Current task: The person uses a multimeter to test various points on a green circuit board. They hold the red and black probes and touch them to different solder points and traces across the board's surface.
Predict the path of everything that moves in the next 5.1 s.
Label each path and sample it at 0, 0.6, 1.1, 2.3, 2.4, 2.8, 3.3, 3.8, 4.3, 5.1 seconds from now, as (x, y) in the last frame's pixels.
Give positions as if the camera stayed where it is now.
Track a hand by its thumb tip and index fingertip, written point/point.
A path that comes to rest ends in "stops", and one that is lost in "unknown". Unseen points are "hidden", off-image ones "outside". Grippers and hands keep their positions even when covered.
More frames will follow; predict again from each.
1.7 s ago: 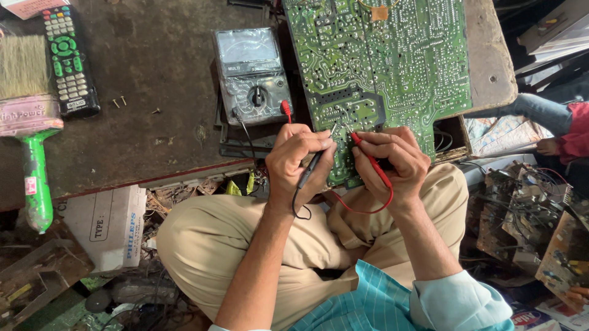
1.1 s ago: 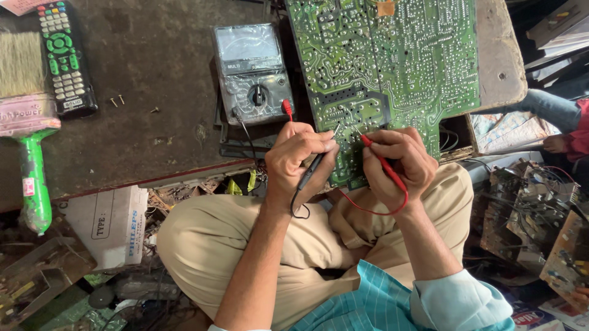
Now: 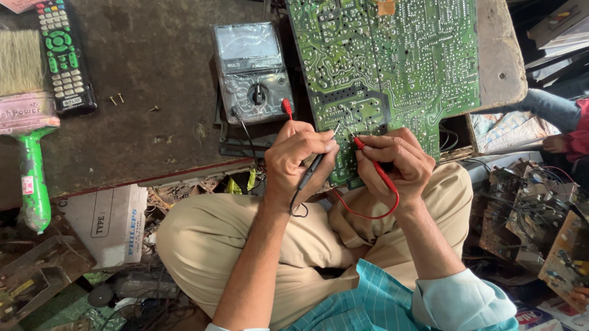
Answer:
red multimeter probe: (373, 161) (378, 158) (374, 157) (384, 158) (384, 158) (382, 160) (386, 160) (386, 160) (385, 158) (378, 155)
black multimeter probe: (314, 165) (313, 164) (313, 166) (307, 159) (306, 158) (320, 168) (289, 149) stops
left hand: (336, 147)/(327, 146) (335, 147)/(328, 145) (335, 148)/(328, 147) (331, 141)/(324, 138) (328, 139)/(320, 136) (339, 154)/(334, 149) (307, 129)/(297, 120) (313, 133)/(303, 121) (312, 133)/(307, 125) (312, 133)/(307, 125)
right hand: (361, 151)/(365, 151) (364, 145)/(370, 145) (362, 147)/(368, 147) (370, 143)/(380, 150) (371, 144)/(380, 151) (369, 147)/(378, 154) (373, 148)/(382, 154) (374, 148)/(383, 154) (374, 146)/(383, 153) (365, 144)/(371, 146)

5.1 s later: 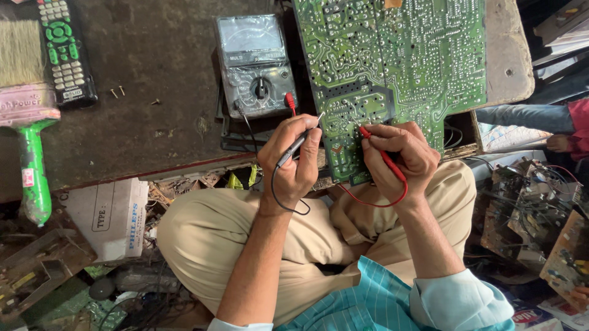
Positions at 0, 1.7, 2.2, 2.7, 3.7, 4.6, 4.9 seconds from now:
black multimeter probe: (295, 144) (294, 146) (296, 145) (315, 139) (310, 135) (316, 135) (316, 135)
left hand: (315, 128)/(310, 120) (315, 129)/(310, 123) (316, 129)/(311, 122) (337, 119)/(330, 108) (336, 132)/(330, 122) (339, 131)/(322, 114) (337, 131)/(322, 115)
right hand: (368, 140)/(374, 142) (374, 137)/(383, 144) (373, 137)/(380, 143) (375, 140)/(386, 145) (368, 149)/(375, 149) stops

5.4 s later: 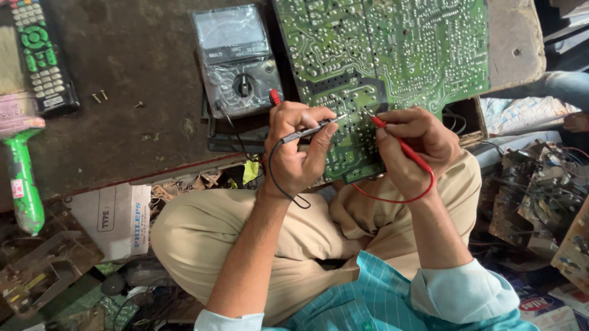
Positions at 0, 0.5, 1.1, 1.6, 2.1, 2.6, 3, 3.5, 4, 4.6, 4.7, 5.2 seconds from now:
red multimeter probe: (399, 142) (389, 142) (384, 142) (387, 140) (386, 141) (384, 142) (395, 146) (397, 142) (390, 144) (390, 144) (391, 143) (390, 138)
black multimeter probe: (307, 131) (305, 131) (308, 129) (309, 129) (309, 129) (310, 129) (310, 130) (336, 116) (332, 118) (332, 118) (331, 119) (333, 123)
left hand: (333, 124)/(311, 120) (332, 127)/(309, 123) (332, 125)/(311, 122) (333, 125)/(313, 122) (335, 124)/(315, 120) (335, 125)/(314, 122) (334, 123)/(316, 121) (362, 107)/(348, 98) (358, 110)/(346, 99) (357, 110)/(345, 101) (357, 111)/(345, 102) (358, 116)/(350, 105)
right hand: (382, 129)/(392, 133) (374, 128)/(385, 134) (370, 130)/(377, 134) (370, 130)/(379, 135) (373, 130)/(380, 136) (368, 130)/(376, 135) (380, 128)/(390, 135) (388, 122)/(396, 133) (381, 126)/(388, 135) (380, 126)/(387, 137) (381, 124)/(388, 135) (377, 121)/(386, 128)

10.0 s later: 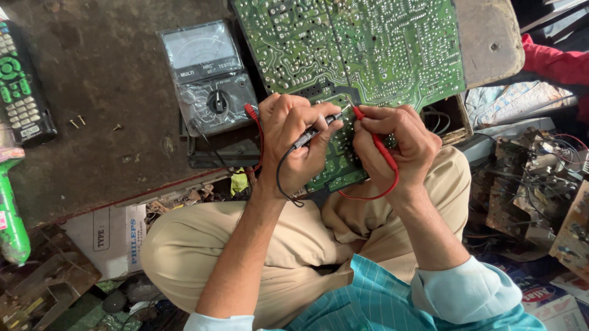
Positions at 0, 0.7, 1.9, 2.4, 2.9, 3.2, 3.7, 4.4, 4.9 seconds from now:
red multimeter probe: (375, 137) (415, 106) (406, 118) stops
black multimeter probe: (316, 130) (326, 84) (342, 94) (340, 96) (342, 97) stops
left hand: (340, 122)/(327, 117) (357, 74)/(343, 63) (362, 92)/(351, 91) (361, 91)/(350, 91) (362, 93)/(352, 92) stops
right hand: (362, 123)/(370, 125) (398, 96)/(413, 87) (394, 104)/(397, 99) stops

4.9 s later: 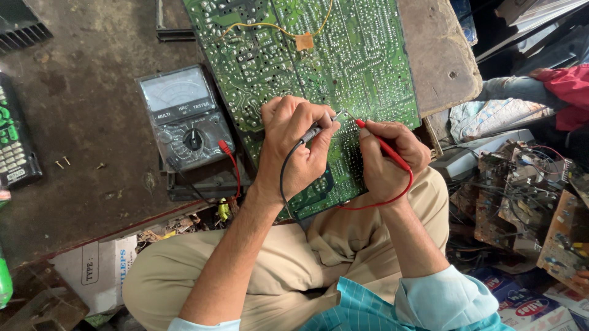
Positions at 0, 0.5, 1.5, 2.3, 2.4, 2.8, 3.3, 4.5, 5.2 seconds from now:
red multimeter probe: (382, 143) (381, 143) (375, 141) (371, 141) (371, 141) (372, 147) (365, 145) stops
black multimeter probe: (317, 129) (316, 129) (306, 125) (300, 123) (300, 123) (287, 124) (296, 122) stops
left hand: (337, 124)/(327, 122) (337, 124)/(327, 122) (328, 114)/(314, 114) (323, 113)/(308, 111) (323, 113)/(308, 112) (314, 111)/(299, 113) (318, 113)/(307, 113) (318, 112)/(308, 114) (324, 109)/(308, 111)
right hand: (369, 129)/(369, 126) (367, 129)/(367, 125) (365, 130)/(369, 126) (358, 130)/(363, 125) (358, 131)/(364, 126) (360, 135)/(366, 134) (353, 135)/(359, 130) stops

